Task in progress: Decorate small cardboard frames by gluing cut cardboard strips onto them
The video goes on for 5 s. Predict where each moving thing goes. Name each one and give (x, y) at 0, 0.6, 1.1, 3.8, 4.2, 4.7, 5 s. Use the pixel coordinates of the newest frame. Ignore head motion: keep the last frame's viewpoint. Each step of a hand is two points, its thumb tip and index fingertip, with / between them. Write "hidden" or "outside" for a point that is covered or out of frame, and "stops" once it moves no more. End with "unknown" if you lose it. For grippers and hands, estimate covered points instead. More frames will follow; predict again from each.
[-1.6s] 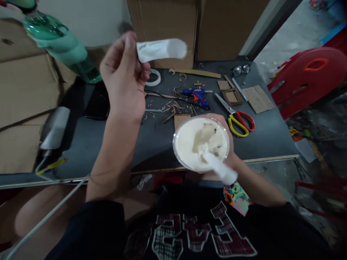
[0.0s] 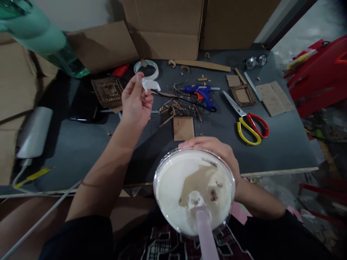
plastic drink cup with straw: (194, 191) (190, 203) (196, 192) (241, 36) stops
left hand: (141, 79)/(143, 74) (142, 80)/(142, 77) (146, 79)/(143, 78) (157, 89)/(161, 86) (157, 91)/(162, 87) (159, 91)/(162, 86) (176, 115)/(168, 115)
right hand: (198, 197)/(196, 151) (196, 207)/(190, 158) (209, 240)/(198, 151) unknown

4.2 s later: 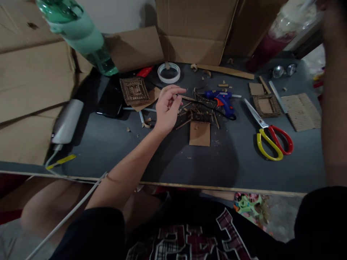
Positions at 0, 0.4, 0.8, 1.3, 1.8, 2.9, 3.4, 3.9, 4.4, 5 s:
curved corrugated cardboard strip: hidden hidden hidden hidden hidden (208, 120) (203, 117) (207, 127) (198, 112) (202, 107)
left hand: (180, 95)/(184, 91) (182, 95)/(185, 90) (194, 119)/(185, 119) (191, 116)/(191, 114) (183, 108)/(183, 111) (208, 122)/(203, 117) (210, 122)/(207, 112) (213, 132)/(216, 124) (205, 125)/(210, 119) (216, 124)/(210, 127)

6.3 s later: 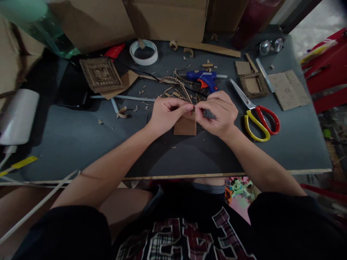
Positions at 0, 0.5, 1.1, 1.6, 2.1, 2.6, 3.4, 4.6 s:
curved corrugated cardboard strip: (183, 86) (184, 87) (184, 78) (183, 83) (182, 95) (178, 98) (175, 94) hidden
right hand: (197, 107)/(194, 108) (201, 108)/(198, 112) (200, 106)/(197, 110) (197, 105)/(194, 107) (198, 107)/(194, 109) (197, 107)/(193, 107) (195, 107)/(192, 104) (196, 105)/(187, 101)

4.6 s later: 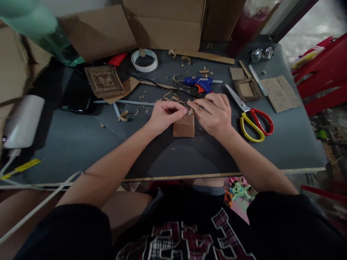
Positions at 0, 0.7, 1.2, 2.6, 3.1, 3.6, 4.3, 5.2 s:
short straight cardboard strip: hidden (168, 77) (192, 92) (192, 104) (190, 110) (187, 113) (186, 113) (182, 114)
left hand: (189, 110)/(186, 115) (169, 89)/(179, 89) (187, 104)/(190, 96) (191, 118)/(190, 113) (188, 114)/(189, 116) (185, 117)/(186, 118) (187, 114)/(183, 122) (183, 119)/(183, 122)
right hand: (193, 108)/(185, 104) (194, 115)/(210, 87) (199, 105)/(195, 93) (196, 111)/(193, 110) (194, 112)/(195, 106) (193, 116)/(191, 118) unknown

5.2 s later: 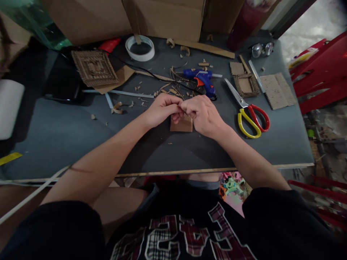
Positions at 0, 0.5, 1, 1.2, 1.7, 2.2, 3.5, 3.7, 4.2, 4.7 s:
short straight cardboard strip: (181, 107) (188, 98) (187, 87) (187, 88) (189, 90) (189, 87) (192, 84) (187, 88) (189, 91) (191, 83)
left hand: (181, 112)/(181, 116) (189, 99)/(187, 105) (185, 105)/(189, 101) (185, 107)/(189, 103) (189, 107)/(186, 108) (191, 104)/(187, 105) (184, 103)/(185, 101) (185, 105)/(187, 103) (188, 103)/(188, 104) (184, 94)/(187, 98)
right hand: (189, 110)/(183, 113) (193, 104)/(191, 100) (193, 100)/(189, 100) (195, 101)/(191, 101) (196, 102)/(192, 106) (196, 102)/(192, 105) (192, 104)/(188, 97) (192, 103)/(186, 99) (194, 97)/(190, 101) (218, 81)/(209, 92)

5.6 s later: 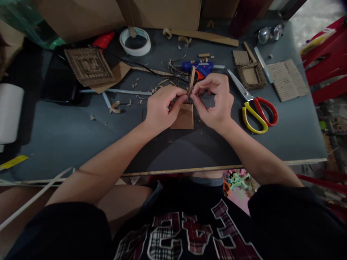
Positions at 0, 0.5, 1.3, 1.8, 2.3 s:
short straight cardboard strip: (191, 82) (191, 84) (189, 87) (191, 89) (187, 95)
left hand: (187, 97)/(186, 98) (187, 101)/(187, 98) (186, 90)/(187, 98) (189, 96)/(187, 100) (187, 98)/(186, 102)
right hand: (192, 95)/(198, 87) (189, 98)/(195, 96) (199, 95)/(196, 90) (194, 95)/(189, 88) (188, 100)/(183, 93)

